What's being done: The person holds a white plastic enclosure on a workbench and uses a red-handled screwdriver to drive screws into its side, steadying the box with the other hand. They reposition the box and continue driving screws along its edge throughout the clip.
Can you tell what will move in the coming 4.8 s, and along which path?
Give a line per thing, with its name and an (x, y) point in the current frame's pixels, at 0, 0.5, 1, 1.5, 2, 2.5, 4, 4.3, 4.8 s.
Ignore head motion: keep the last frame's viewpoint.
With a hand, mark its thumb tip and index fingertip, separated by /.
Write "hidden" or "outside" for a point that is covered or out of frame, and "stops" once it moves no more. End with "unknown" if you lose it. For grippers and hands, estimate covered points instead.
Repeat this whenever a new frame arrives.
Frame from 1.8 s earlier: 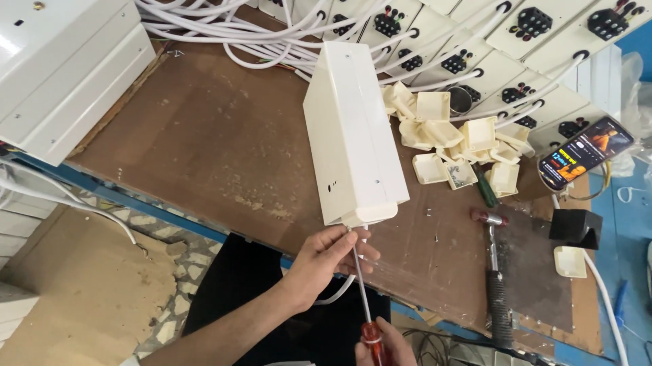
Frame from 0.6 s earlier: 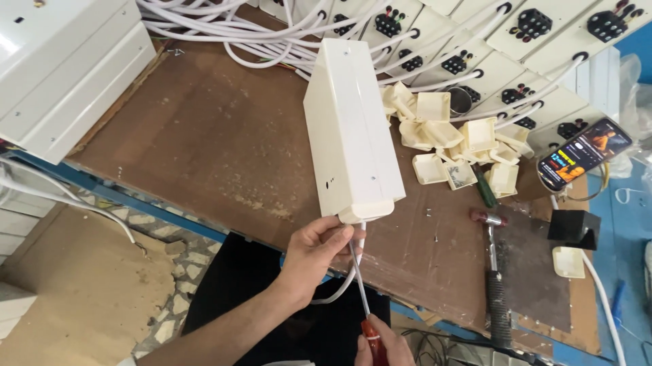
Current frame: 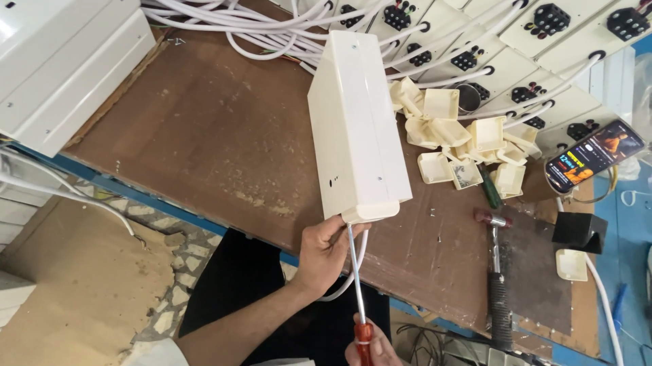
left hand: (359, 228)/(367, 221) (360, 225)/(370, 223) (354, 224)/(364, 222) (356, 238)/(366, 247) (355, 236)/(364, 239) (352, 231)/(366, 234) stops
right hand: (380, 340)/(361, 318) (391, 325)/(370, 304) (360, 326)/(379, 309) (371, 329)/(370, 314) (364, 335)/(385, 316) (365, 332)/(381, 313) (367, 328)/(376, 305) (362, 330)/(383, 309) (367, 323)/(372, 312)

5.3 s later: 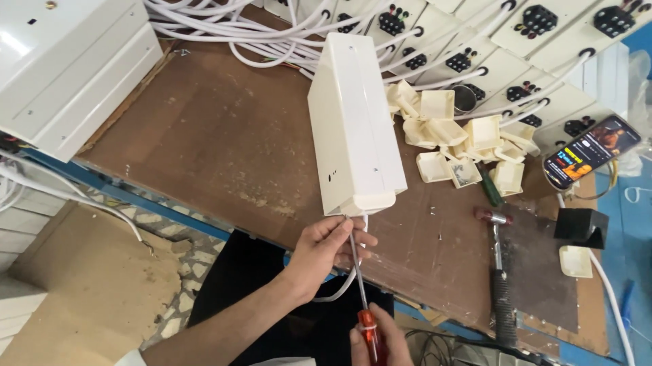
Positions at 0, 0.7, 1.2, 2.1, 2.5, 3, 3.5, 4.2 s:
left hand: (349, 223)/(366, 228) (345, 226)/(364, 226) (345, 223)/(362, 226) (346, 223)/(365, 229) (343, 235)/(362, 241) (342, 228)/(356, 217) (349, 234)/(363, 222) (344, 233)/(357, 213)
right hand: (365, 329)/(379, 306) (370, 333)/(373, 307) (360, 331)/(379, 308) (359, 333)/(376, 308) (358, 344)/(376, 320) (374, 338)/(375, 312) (370, 332)/(378, 311) (378, 339)/(362, 320)

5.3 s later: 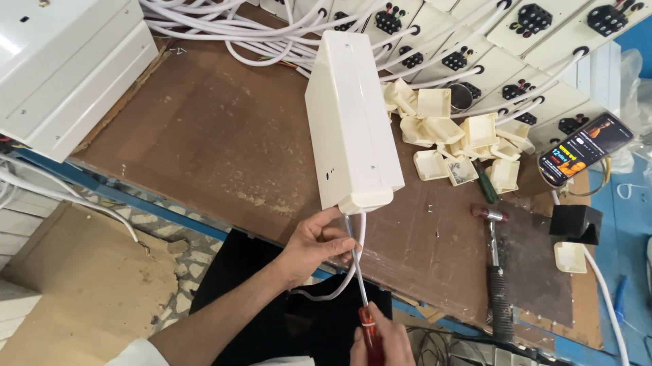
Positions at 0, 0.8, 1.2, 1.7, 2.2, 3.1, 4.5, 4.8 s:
left hand: (349, 242)/(357, 213) (348, 236)/(357, 218) (349, 236)/(359, 213) (348, 233)/(357, 214) (349, 235)/(357, 215) (350, 236)/(359, 218) (348, 231)/(356, 221) (348, 232)/(354, 227)
right hand: (359, 333)/(382, 307) (370, 330)/(369, 304) (367, 336)/(373, 308) (379, 337)/(371, 308) (371, 329)/(384, 300) (379, 329)/(378, 312) unknown

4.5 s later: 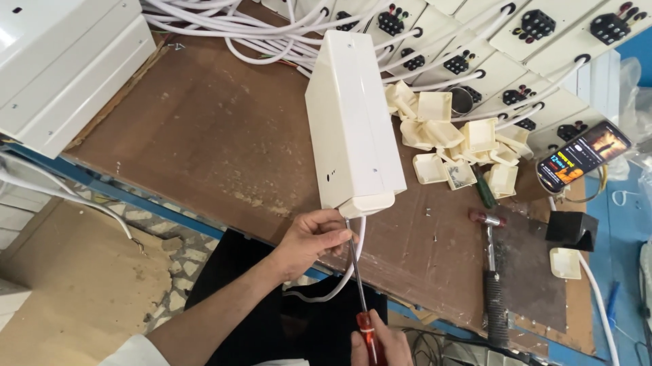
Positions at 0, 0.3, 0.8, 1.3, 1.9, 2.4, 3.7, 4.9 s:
red-handled screwdriver: hidden (360, 299) (359, 297) (360, 297) (355, 299) (352, 298) (390, 315) (468, 205)
left hand: (347, 233)/(355, 223) (347, 234)/(352, 229) (343, 231)/(347, 229) (342, 231)/(350, 225) (343, 229)/(350, 227) (343, 228)/(349, 230) (339, 235)/(343, 239) (396, 291)/(403, 278)

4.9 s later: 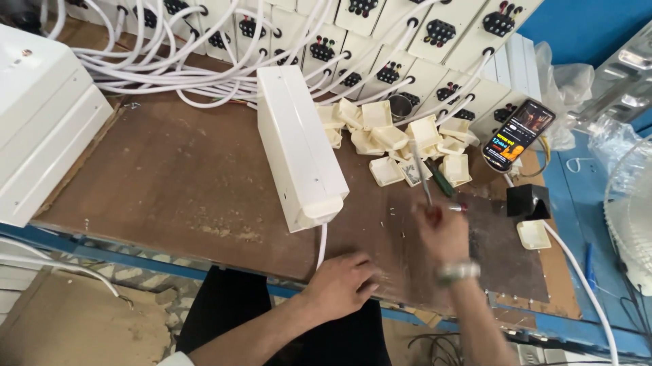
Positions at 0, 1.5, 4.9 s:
red-handled screwdriver: (427, 193) (390, 157) hidden
left hand: (372, 288)/(377, 274) (380, 283)/(376, 276) (321, 282)/(327, 279)
right hand: (414, 213)/(418, 207) (410, 172)/(409, 167) (349, 344)/(357, 344)

